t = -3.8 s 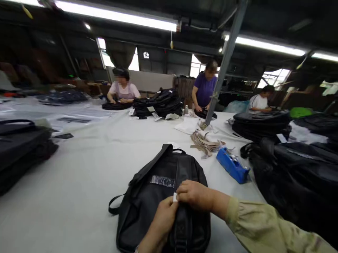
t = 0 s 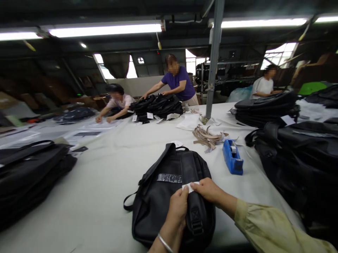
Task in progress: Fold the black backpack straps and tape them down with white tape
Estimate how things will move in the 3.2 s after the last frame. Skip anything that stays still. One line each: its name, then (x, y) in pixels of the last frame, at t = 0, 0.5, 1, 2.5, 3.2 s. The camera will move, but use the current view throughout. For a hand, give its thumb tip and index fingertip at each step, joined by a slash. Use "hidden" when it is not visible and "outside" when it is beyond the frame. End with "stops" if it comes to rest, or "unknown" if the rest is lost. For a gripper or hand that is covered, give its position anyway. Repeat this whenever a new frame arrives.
black backpack: (173, 198) (180, 196) (197, 190) (197, 186) (197, 197)
white paper strip: (191, 187) (215, 169) stops
left hand: (189, 185)/(193, 191) (151, 186)/(149, 181) (153, 161)/(152, 164) (171, 156)/(167, 157) (160, 130)/(164, 131)
right hand: (192, 187)/(201, 195) (210, 190)/(210, 191) (224, 170)/(223, 170) (173, 178)/(174, 181) (172, 180)/(173, 176)

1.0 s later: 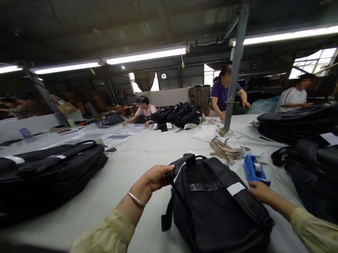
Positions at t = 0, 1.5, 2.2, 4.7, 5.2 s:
left hand: (174, 167)/(173, 170) (191, 164)/(186, 165) (182, 139)/(185, 140) unknown
right hand: (247, 188)/(245, 188) (193, 186)/(193, 190) (191, 188)/(192, 185) (214, 143)/(215, 143) (221, 137)/(221, 139)

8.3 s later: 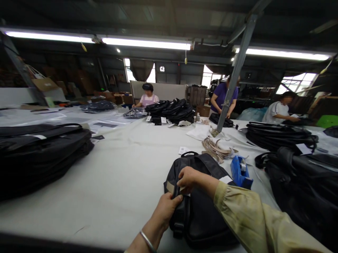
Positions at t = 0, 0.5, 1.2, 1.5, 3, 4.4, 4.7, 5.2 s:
white paper strip: (173, 188) (177, 193) (177, 192) (179, 194) (181, 194) (182, 188) stops
left hand: (184, 196)/(182, 199) (179, 193)/(179, 202) (179, 192)/(180, 198) (182, 195)/(181, 200) (180, 197)/(179, 200) (182, 193)/(185, 195) (183, 193)/(185, 194) (185, 189)/(185, 197)
right hand: (179, 185)/(178, 183) (171, 190)/(160, 189) (181, 198)/(177, 195) (182, 201)/(180, 194) (250, 179)/(249, 185) (187, 191)/(190, 195) (189, 187)/(193, 194) (221, 167)/(220, 167)

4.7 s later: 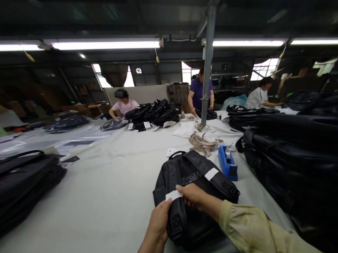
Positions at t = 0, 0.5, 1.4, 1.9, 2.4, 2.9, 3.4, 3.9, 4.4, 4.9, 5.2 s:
black backpack: (194, 195) (194, 194) (183, 181) (182, 174) (183, 174) (184, 178) (187, 187) (193, 202) (187, 192) (186, 194) (185, 191)
white paper strip: (174, 195) (171, 193) hidden hidden hidden hidden (196, 178) stops
left hand: (173, 199)/(175, 199) (173, 194)/(176, 201) (167, 161)/(167, 163) (171, 158)/(173, 154) (173, 157)/(174, 158) (173, 159)/(169, 162) (169, 159)/(164, 163) (154, 207)/(149, 203) (180, 241)/(182, 226) (177, 221)/(178, 224) (176, 225)/(178, 225)
right hand: (178, 190)/(182, 197) (205, 162)/(205, 162) (189, 158)/(188, 157) (185, 156)/(184, 155) (186, 156)/(186, 157) (189, 158)/(189, 158) (199, 167)/(196, 161) (219, 188)/(221, 181) (221, 179)/(218, 179) (221, 211)/(219, 205) (214, 199)/(213, 198)

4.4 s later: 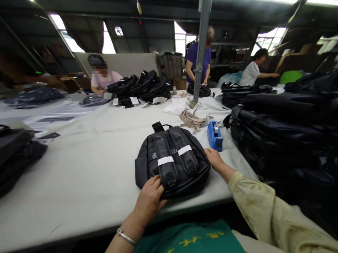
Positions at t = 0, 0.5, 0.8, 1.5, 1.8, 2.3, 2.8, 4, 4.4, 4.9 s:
black backpack: (173, 162) (172, 163) (171, 161) (173, 157) (173, 155) (172, 157) (170, 156) (169, 158) (166, 158) (165, 159)
left hand: (165, 198)/(168, 187) (163, 184)/(164, 186) (162, 187)/(164, 187) (178, 173)/(177, 169) (176, 172)/(177, 166) (192, 165)/(191, 165) (190, 166)/(192, 162) (188, 162)/(189, 158) (190, 165)/(191, 161) (188, 176)/(193, 166)
right hand: (205, 151)/(203, 151) (203, 175)/(201, 171) (197, 166)/(197, 165) (199, 186)/(198, 174) (196, 172)/(198, 171) (194, 182)/(195, 169) (197, 177)/(197, 160) (188, 178)/(193, 164) (184, 171)/(188, 159) (191, 171)/(190, 164)

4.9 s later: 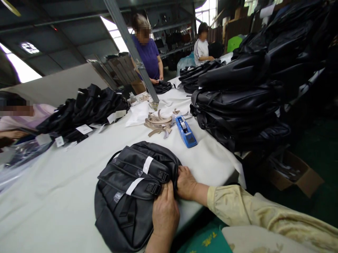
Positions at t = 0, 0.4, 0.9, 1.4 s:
black backpack: (135, 191) (138, 190) (140, 185) (137, 185)
left hand: (169, 195)/(171, 180) (172, 197)/(174, 182) (143, 224)/(147, 204) (139, 227)/(143, 207)
right hand: (173, 184)/(170, 177) (171, 166)/(173, 166) (169, 167)/(171, 163) (167, 170)/(172, 168)

